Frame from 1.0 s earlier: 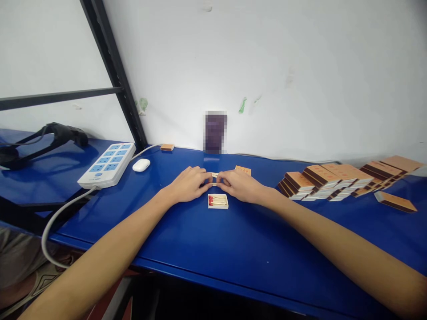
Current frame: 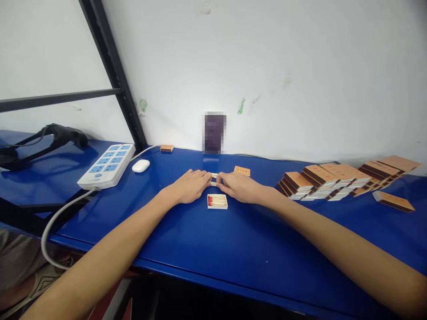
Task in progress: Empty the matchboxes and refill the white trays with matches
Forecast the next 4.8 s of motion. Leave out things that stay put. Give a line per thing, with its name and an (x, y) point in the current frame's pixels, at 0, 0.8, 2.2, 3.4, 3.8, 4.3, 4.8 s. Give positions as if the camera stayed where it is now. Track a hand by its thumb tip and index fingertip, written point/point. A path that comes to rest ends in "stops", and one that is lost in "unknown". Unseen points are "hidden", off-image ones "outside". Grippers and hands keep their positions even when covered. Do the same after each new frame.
orange matchbox sleeve: (242, 172) (242, 172) (241, 172) (224, 188) (220, 189) (248, 169) hidden
white matchbox tray: (217, 202) (217, 202) (218, 193) (213, 188) hidden hidden hidden
left hand: (211, 183)/(207, 187) (210, 183)/(208, 187) (217, 199)/(215, 190) (222, 202)/(213, 186) (223, 203)/(201, 197) (219, 186)/(207, 191) (210, 182)/(213, 169)
right hand: (218, 184)/(221, 188) (221, 184)/(223, 187) (242, 178)/(237, 171) (231, 196)/(224, 186) (223, 197)/(220, 190) (247, 176)/(241, 168) unknown

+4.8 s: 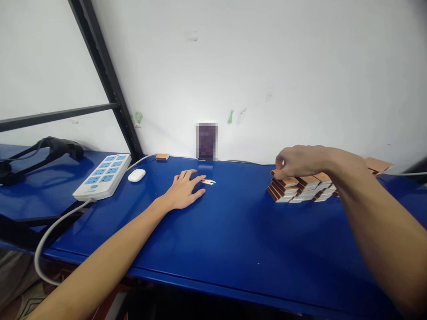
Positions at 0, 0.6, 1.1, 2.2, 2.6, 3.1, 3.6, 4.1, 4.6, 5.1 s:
left hand: (205, 189)/(207, 177) (205, 190)/(210, 179) (204, 189)/(207, 180) (204, 189)/(203, 182) (204, 189)/(204, 179) (203, 189)/(203, 179) (203, 189)/(204, 185) (203, 189)/(206, 182) (204, 190)/(213, 183) (208, 188)/(213, 177)

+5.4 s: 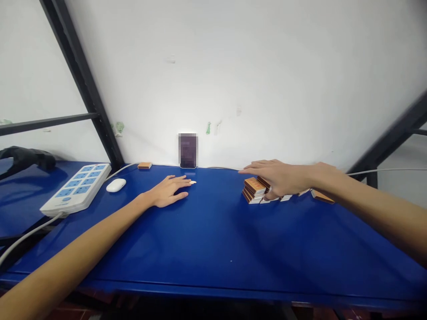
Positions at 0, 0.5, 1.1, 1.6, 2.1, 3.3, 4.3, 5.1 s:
orange matchbox sleeve: (254, 185) (255, 183) (210, 202) (194, 195) (189, 193) (191, 184) (198, 188) hidden
orange matchbox sleeve: (254, 191) (253, 190) (209, 208) (192, 227) stops
left hand: (189, 193)/(195, 184) (182, 187)/(187, 185) (175, 180)/(180, 181) (180, 186)/(187, 184) (180, 183)/(182, 187) (181, 188)/(188, 180) (185, 191)/(186, 185) (186, 191)/(188, 183)
right hand: (266, 197)/(240, 176) (262, 195)/(244, 187) (220, 212)/(210, 209) (203, 202)/(182, 193) (191, 199)/(190, 188) (196, 186)/(194, 183) (208, 189)/(203, 188) (212, 176)/(205, 172)

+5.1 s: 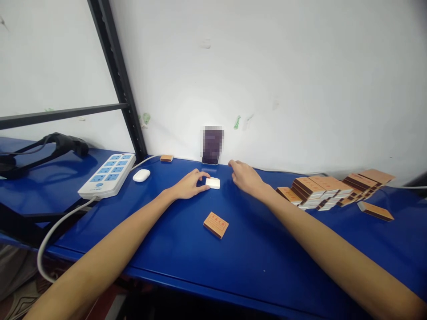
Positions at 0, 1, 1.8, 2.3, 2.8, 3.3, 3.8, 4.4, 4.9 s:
white matchbox tray: (213, 183) (194, 170) (167, 164) stops
orange matchbox sleeve: (216, 225) (216, 225) (216, 225) (222, 202) (222, 198) (220, 200) (221, 194) (240, 168) (241, 167)
white matchbox tray: hidden hidden hidden hidden (212, 197) (210, 198) (209, 193) (212, 191) (212, 186)
left hand: (209, 187)/(210, 178) (192, 172)/(189, 168) (166, 163)/(164, 166) (168, 165)/(168, 162) (212, 186)/(205, 198) (214, 203)/(212, 199) (210, 199)/(208, 192) (209, 196)/(208, 187) (209, 192)/(208, 184)
right hand: (236, 173)/(228, 168) (210, 197)/(208, 174) (210, 205)/(212, 200) (222, 207)/(217, 199) (222, 203)/(218, 193) (220, 204)/(218, 197) (222, 198)/(223, 190) (244, 170)/(243, 171) (227, 189)/(221, 172)

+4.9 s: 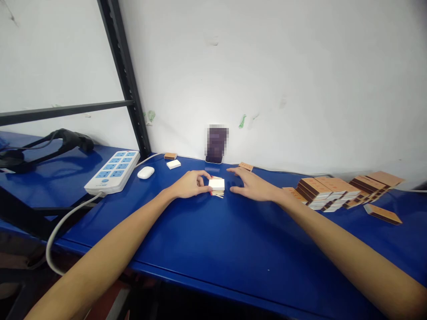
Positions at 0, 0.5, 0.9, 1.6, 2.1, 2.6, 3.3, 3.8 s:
white matchbox tray: (217, 184) (191, 168) (187, 170) stops
orange matchbox: (294, 194) (294, 194) (294, 194) (294, 194) hidden hidden (235, 203) (236, 203)
bunch of red-tipped matches: (218, 193) (217, 185) stops
left hand: (214, 190)/(212, 182) (188, 173)/(183, 168) (190, 174)/(190, 169) (203, 188)/(208, 187) (203, 187)/(207, 186) (216, 189)/(218, 169) (218, 194)/(222, 172) (218, 194)/(221, 173)
right hand: (231, 188)/(226, 171) (214, 198)/(210, 172) (214, 193)/(210, 173) (214, 194)/(210, 176) (264, 182)/(262, 178) unknown

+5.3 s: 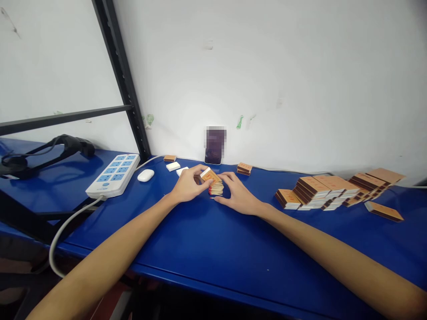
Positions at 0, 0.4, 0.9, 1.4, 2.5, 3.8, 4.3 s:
orange matchbox: (211, 177) (210, 179) (216, 178) (214, 173) (221, 177) (221, 179) (221, 181)
left hand: (214, 181)/(212, 174) (214, 182)/(212, 178) (216, 179)/(215, 174) (213, 176)/(213, 171) (218, 186)/(223, 173) (214, 185)/(217, 172) (214, 185)/(218, 175)
right hand: (216, 198)/(213, 177) (214, 196)/(212, 176) (218, 188)/(215, 174) (222, 171)/(222, 174) (224, 174)/(224, 171) (223, 177)/(225, 175) (224, 180)/(227, 178)

